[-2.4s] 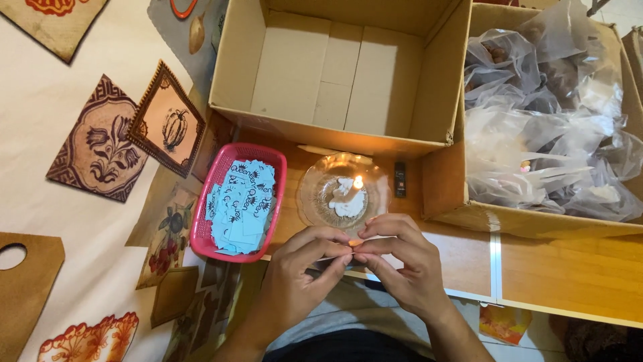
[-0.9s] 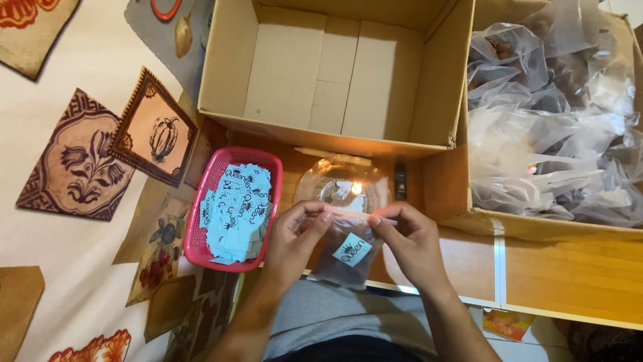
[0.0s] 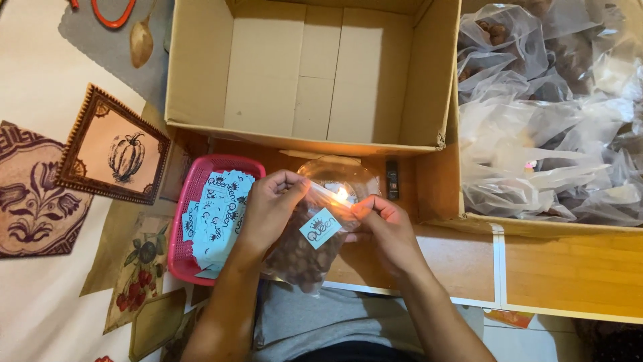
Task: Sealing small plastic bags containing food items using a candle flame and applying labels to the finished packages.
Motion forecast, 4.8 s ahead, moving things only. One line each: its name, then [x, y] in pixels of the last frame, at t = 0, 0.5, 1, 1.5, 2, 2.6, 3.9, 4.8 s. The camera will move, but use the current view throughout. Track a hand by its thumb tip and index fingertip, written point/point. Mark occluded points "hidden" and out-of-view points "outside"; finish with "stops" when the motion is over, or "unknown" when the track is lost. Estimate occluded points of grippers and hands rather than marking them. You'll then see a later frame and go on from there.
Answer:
clear snack bag with blue Queen label: [309, 241] [315, 240] [321, 244] [327, 249] [333, 254] [350, 283] [337, 305] [325, 259]
left hand: [308, 182]/[312, 186] [314, 183]/[316, 185] [322, 186]/[325, 187] [328, 190]/[328, 193] [334, 195]/[333, 199] [332, 259]/[335, 256] [329, 298]/[331, 282] [332, 266]/[311, 211]
right hand: [352, 207]/[351, 219] [359, 208]/[357, 218] [367, 213]/[366, 222] [373, 218]/[368, 226] [378, 223]/[375, 231] [362, 275]/[360, 256] [349, 298]/[351, 293] [352, 231]/[355, 237]

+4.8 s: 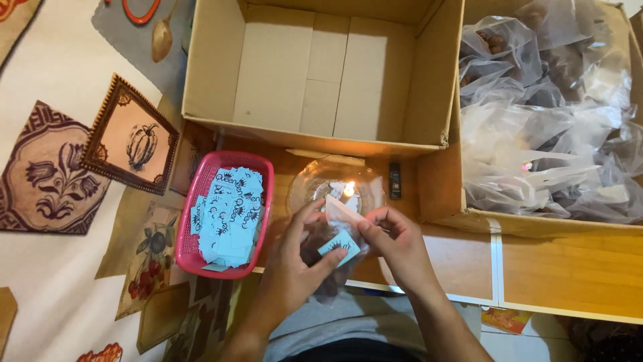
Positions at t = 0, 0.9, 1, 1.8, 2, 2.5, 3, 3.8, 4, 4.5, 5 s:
clear snack bag with blue Queen label: [337, 248] [336, 234] [336, 235] [348, 243] [350, 245] [349, 245] [341, 235] [328, 265] [331, 280] [338, 301] [342, 311]
left hand: [344, 254]/[324, 202] [342, 222]/[335, 185] [344, 223]/[337, 186] [355, 232]/[347, 194] [358, 234]/[351, 199] [357, 234]/[349, 199] [349, 224]/[339, 189] [327, 244]/[327, 227] [328, 253]/[329, 249] [325, 273]/[325, 274] [344, 297]/[347, 291]
right hand: [362, 223]/[364, 230] [368, 206]/[368, 217] [370, 208]/[369, 218] [378, 214]/[378, 225] [380, 216]/[382, 227] [379, 217]/[380, 226] [371, 207]/[372, 217] [351, 248]/[352, 251] [355, 264]/[357, 265] [367, 282]/[366, 284] [350, 296]/[348, 294]

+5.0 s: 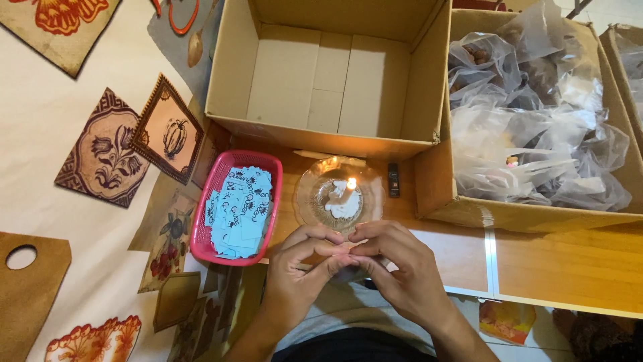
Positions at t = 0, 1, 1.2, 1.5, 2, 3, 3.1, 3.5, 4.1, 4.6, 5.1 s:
clear snack bag with blue Queen label: [347, 271] [354, 255] [357, 250] [363, 229] [372, 214] [366, 211] [365, 211] [360, 215] [358, 221] [365, 219] [363, 218]
left hand: [349, 259]/[351, 254] [341, 237]/[349, 233] [336, 221]/[340, 223] [338, 207]/[338, 212] [341, 190]/[342, 200] [332, 191]/[335, 201] [331, 192]/[332, 202] [323, 195]/[325, 207] [326, 199]/[326, 212] stops
right hand: [354, 258]/[352, 257] [371, 238]/[367, 233] [374, 223]/[374, 228] [381, 193]/[381, 199] [386, 177]/[378, 184] [374, 173]/[369, 180] [372, 173]/[367, 180] [365, 176]/[360, 184] [368, 181]/[368, 191] [376, 177]/[373, 187] [370, 176]/[365, 182]

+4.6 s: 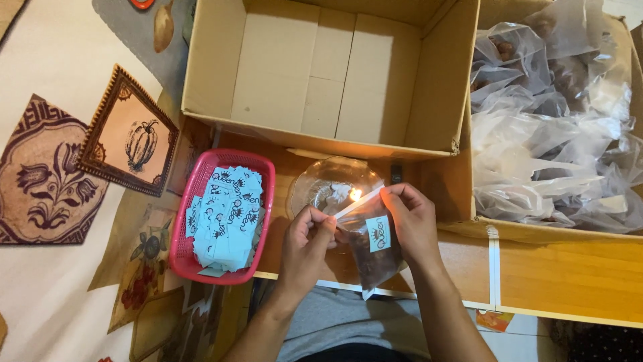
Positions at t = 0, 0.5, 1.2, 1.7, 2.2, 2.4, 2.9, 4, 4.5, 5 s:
clear snack bag with blue Queen label: [372, 241] [369, 241] [363, 252] [364, 269] [370, 293] [374, 302] [372, 313] [363, 310] [362, 299] [364, 269]
left hand: [333, 218]/[332, 233] [328, 220]/[329, 232] [317, 236]/[317, 250] [322, 253]/[323, 256] [354, 288]/[359, 276] [355, 299]/[362, 286] [361, 308]/[369, 295] [341, 298]/[350, 295] [336, 283]/[347, 281] [338, 249]/[338, 255]
right hand: [384, 192]/[381, 203] [378, 190]/[371, 197] [366, 202]/[361, 208] [375, 215]/[371, 225] [393, 283]/[389, 273] [404, 293]/[401, 288] [387, 309]/[382, 298] [390, 303]/[391, 290] [408, 274]/[409, 272] [390, 226]/[385, 230]

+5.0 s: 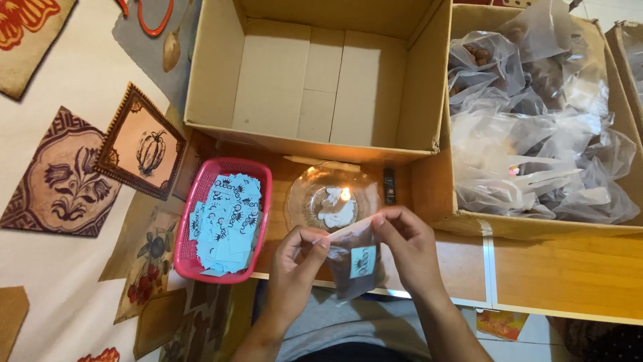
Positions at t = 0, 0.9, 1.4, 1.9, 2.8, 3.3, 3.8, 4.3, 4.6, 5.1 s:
clear snack bag with blue Queen label: [353, 259] [371, 222] [366, 227] [362, 233] [357, 244] [365, 257] [342, 273] [340, 286] [339, 287] [343, 292]
left hand: [327, 240]/[328, 247] [336, 214]/[338, 223] [329, 220]/[331, 229] [323, 228]/[324, 237] [316, 242]/[318, 252] [325, 261]/[320, 264] [333, 267]/[336, 258] [334, 280]/[337, 272] [339, 278]/[341, 272] [342, 278]/[345, 276]
right hand: [376, 219]/[372, 223] [371, 175]/[369, 184] [364, 179]/[362, 190] [358, 185]/[356, 197] [352, 196]/[349, 203] [365, 211]/[364, 222] [355, 260]/[352, 244] [354, 278]/[347, 271] [350, 275]/[344, 265] [349, 281]/[348, 272]

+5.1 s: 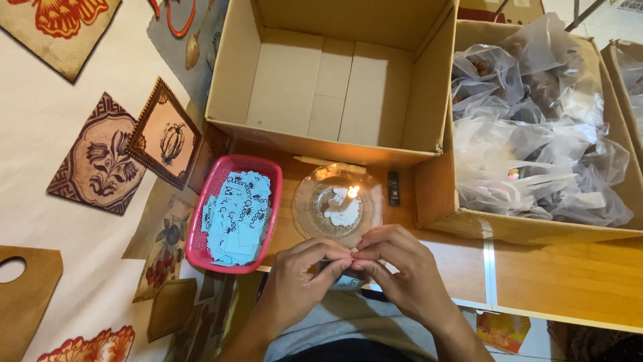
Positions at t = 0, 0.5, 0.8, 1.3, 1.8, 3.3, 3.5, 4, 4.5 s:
clear snack bag with blue Queen label: [349, 277] [332, 265] [342, 265] [328, 241] [323, 219] [339, 222] [340, 224] [343, 229] [340, 237]
left hand: [348, 263]/[351, 262] [320, 252]/[320, 250] [335, 254]/[336, 252] [318, 204]/[324, 207] [320, 172]/[324, 180] [340, 174]/[338, 186] [342, 176]/[340, 189] [346, 180]/[343, 191] [338, 190]/[341, 196]
right hand: [355, 266]/[354, 259] [396, 253]/[398, 250] [361, 258]/[360, 253] [357, 213]/[357, 219] [362, 201]/[357, 214] [376, 213]/[372, 223] [377, 216]/[373, 225] [382, 223]/[377, 232] [379, 228]/[374, 237]

